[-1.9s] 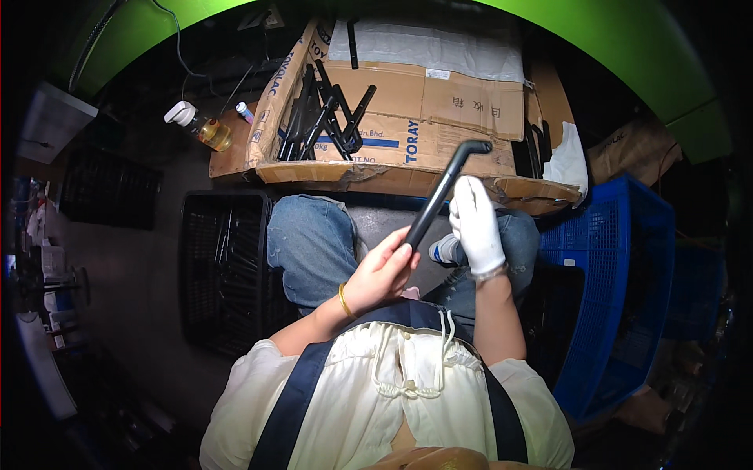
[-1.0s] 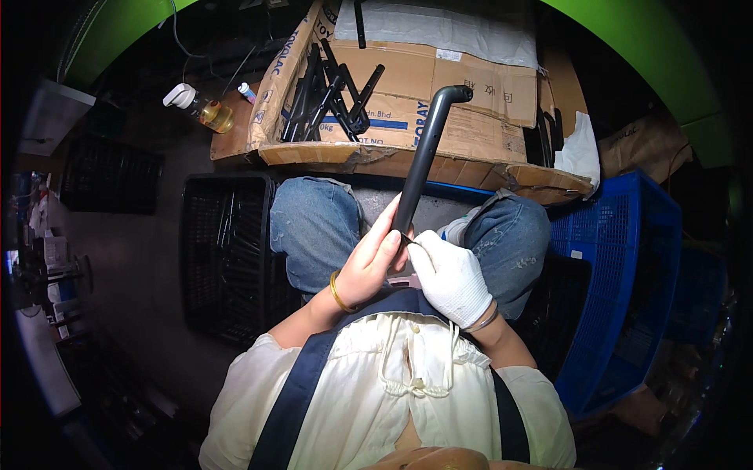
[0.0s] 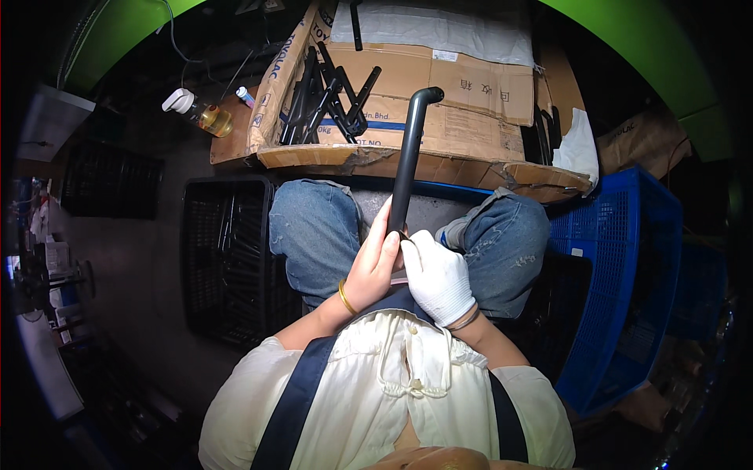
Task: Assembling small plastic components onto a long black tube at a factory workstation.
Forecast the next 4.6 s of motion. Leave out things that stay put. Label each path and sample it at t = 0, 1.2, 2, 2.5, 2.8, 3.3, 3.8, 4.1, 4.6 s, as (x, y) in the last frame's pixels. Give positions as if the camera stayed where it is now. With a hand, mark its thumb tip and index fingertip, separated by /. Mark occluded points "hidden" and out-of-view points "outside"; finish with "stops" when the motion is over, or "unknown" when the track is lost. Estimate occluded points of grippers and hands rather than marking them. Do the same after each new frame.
black tube with bent end: (407, 162) (439, 182) (428, 187) (429, 185) (434, 187) (436, 190) (449, 224) (379, 276) (406, 241)
small black trimming knife: (406, 237) (404, 249) (404, 251) (404, 248) (403, 251) (403, 252) (518, 185) (480, 207) (421, 239)
left hand: (396, 236)/(391, 197) (390, 212)/(419, 210) (383, 212)/(413, 216) (384, 213)/(413, 213) (386, 212)/(412, 211) (390, 214)/(413, 211) (401, 269)/(416, 238) (403, 249)/(416, 244) (407, 237)/(419, 224)
right hand: (402, 251)/(407, 251) (412, 262)/(415, 259) (409, 255)/(412, 252) (405, 255)/(411, 258) (404, 259)/(411, 260) (404, 261)/(416, 266) (498, 182)/(501, 170) (414, 230)/(409, 223) (431, 245)/(428, 237)

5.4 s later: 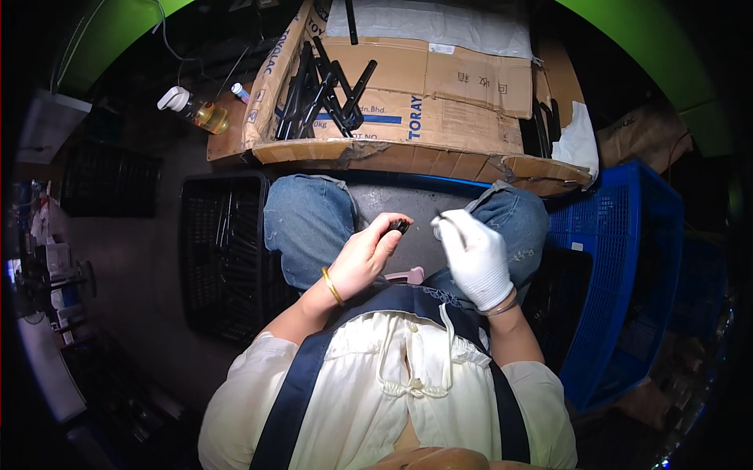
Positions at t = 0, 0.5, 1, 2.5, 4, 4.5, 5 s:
black tube with bent end: (399, 228) (404, 228) (402, 229) (382, 225) (387, 209) (367, 238) (545, 219)
small black trimming knife: (439, 216) (416, 234) (413, 234) (417, 226) (405, 231) (404, 279) hidden
left hand: (400, 232)/(408, 224) (403, 233)/(410, 222) (401, 235)/(407, 224) (390, 240)/(386, 242) (381, 250)/(382, 248) (324, 163)/(348, 180) (365, 120)/(365, 114)
right hand: (442, 225)/(442, 221) (421, 242)/(420, 236) (419, 242)/(419, 239) (422, 238)/(419, 232) (394, 238)/(396, 231) (381, 289)/(395, 279) (513, 250)/(510, 260)

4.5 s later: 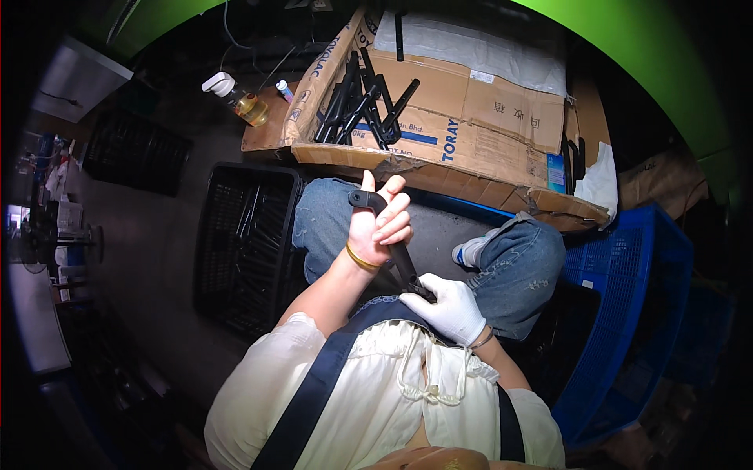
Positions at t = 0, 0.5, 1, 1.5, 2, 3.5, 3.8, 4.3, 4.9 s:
black tube with bent end: (397, 247) (562, 251) (346, 114) (250, 220) hidden hidden hidden hidden hidden
black tube with bent end: hidden hidden hidden hidden hidden (438, 185) (452, 199) (473, 211) (477, 214)
small black trimming knife: (425, 291) hidden hidden hidden hidden (467, 260) (456, 260) (430, 256) (430, 257)
left hand: (365, 170)/(388, 189) (406, 136)/(406, 131) (355, 148)/(365, 144) (260, 210)/(256, 212) (354, 120)/(350, 120) (432, 231)/(430, 218) (424, 234)/(440, 222) (416, 228)/(444, 224) (419, 230)/(445, 227)
right hand: (402, 297)/(416, 290) (529, 278)/(525, 288) (451, 235)/(451, 230) (487, 243)/(484, 245) (551, 255)/(539, 264) (468, 266)/(463, 253) (460, 268)/(456, 266) (436, 264)/(439, 265) (434, 264)/(440, 268)

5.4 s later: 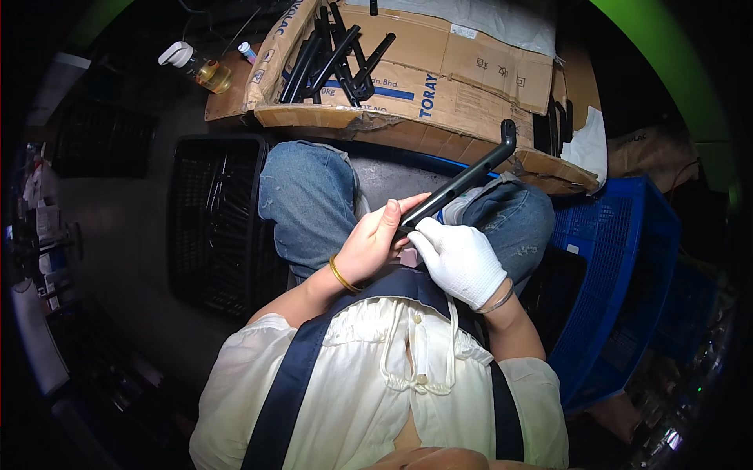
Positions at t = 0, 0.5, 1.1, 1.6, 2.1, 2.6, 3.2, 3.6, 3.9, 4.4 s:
black tube with bent end: (459, 184) (463, 188) (455, 166) (451, 151) (423, 158) (435, 160) (437, 163) (437, 156) (435, 157) (444, 216)
small black trimming knife: (408, 229) (411, 229) (449, 198) (461, 175) (453, 189) (422, 216) (423, 217) (421, 218) (420, 216) (534, 171)
left hand: (398, 196)/(430, 198) (400, 195)/(431, 200) (401, 191)/(427, 184) (418, 222)/(420, 171) (404, 193)/(415, 172) (411, 214)/(414, 174) (415, 216)/(416, 175) (413, 214)/(413, 169) (411, 214)/(411, 171) (402, 231)/(425, 234)
right hand: (415, 238)/(427, 240) (417, 239)/(426, 242) (421, 193)/(429, 197) (436, 170)/(438, 178) (451, 197)/(439, 193) (427, 224)/(430, 228) (426, 224)/(429, 229) (425, 224)/(425, 228) (422, 225)/(424, 228) (509, 167)/(507, 158)

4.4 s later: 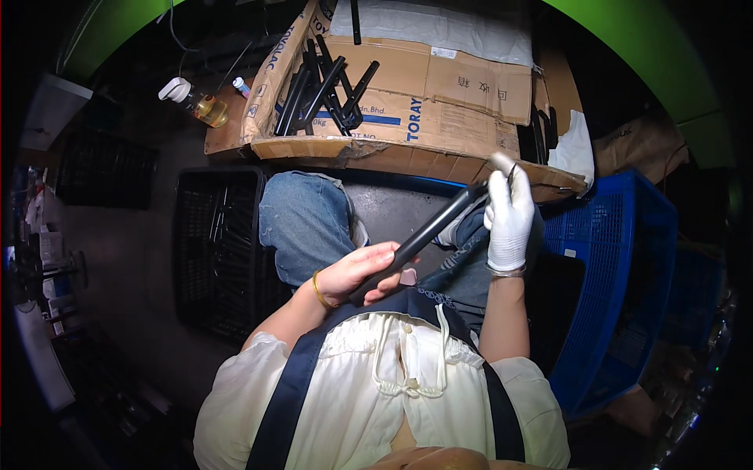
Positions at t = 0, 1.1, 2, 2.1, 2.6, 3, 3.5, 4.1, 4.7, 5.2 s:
black tube with bent end: (429, 231) (399, 236) (387, 228) (391, 232) (385, 211) (384, 210) (381, 212) (376, 215) (356, 244) (466, 228)
small black trimming knife: (512, 180) (408, 238) (416, 228) (410, 239) (386, 244) (386, 245) (416, 221) (420, 225) (398, 276) hidden
left hand: (391, 249)/(413, 251) (400, 238)/(407, 235) (391, 215)/(394, 212) (394, 232)/(395, 233) (379, 246)/(384, 237) (382, 247)/(383, 238) (370, 250)/(377, 242) (324, 197)/(354, 213) (302, 170)/(326, 199) (381, 170)/(413, 175)
right hand: (487, 179)/(485, 172) (414, 247)/(416, 244) (401, 230)/(397, 207) (400, 242)/(394, 218) (393, 255)/(391, 254) (393, 256)/(390, 255) (420, 232)/(415, 237) (401, 226)/(402, 224) (379, 285)/(391, 272) (453, 262)/(458, 267)

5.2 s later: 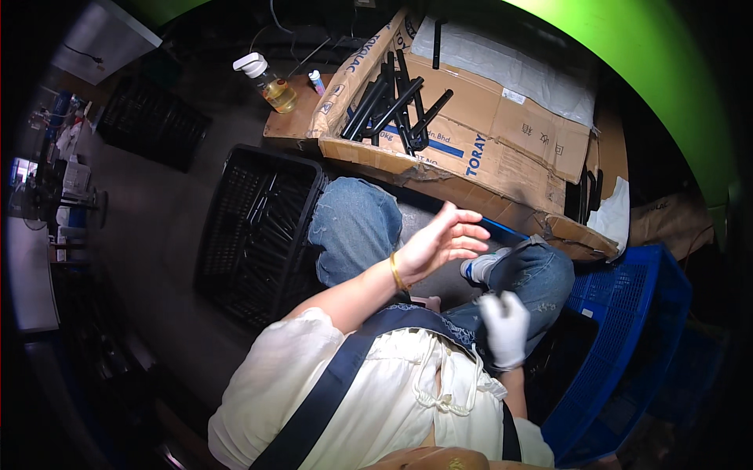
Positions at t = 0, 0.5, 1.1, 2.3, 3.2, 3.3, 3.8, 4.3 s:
black tube with bent end: (508, 270) (498, 202) (275, 207) hidden hidden hidden hidden hidden
black tube with bent end: (397, 107) (397, 107) (397, 107) (470, 208) (442, 175) (445, 178) (460, 204) (470, 211)
small black trimming knife: hidden hidden (528, 319) (535, 242) (478, 258) (478, 257) (468, 257) (458, 259)
left hand: (447, 201)/(473, 211) (486, 217)/(492, 214) (284, 206)/(267, 208) (428, 186)/(439, 175) (437, 211)/(444, 208) (436, 211)/(446, 211) (444, 236)/(457, 230) (449, 259)/(458, 234)
right hand: (490, 300)/(492, 305) (472, 263)/(472, 263) (551, 270)/(549, 263) (518, 241)/(519, 225) (479, 268)/(466, 268) (479, 268)/(465, 269) (469, 267)/(464, 269) (460, 267)/(459, 268)

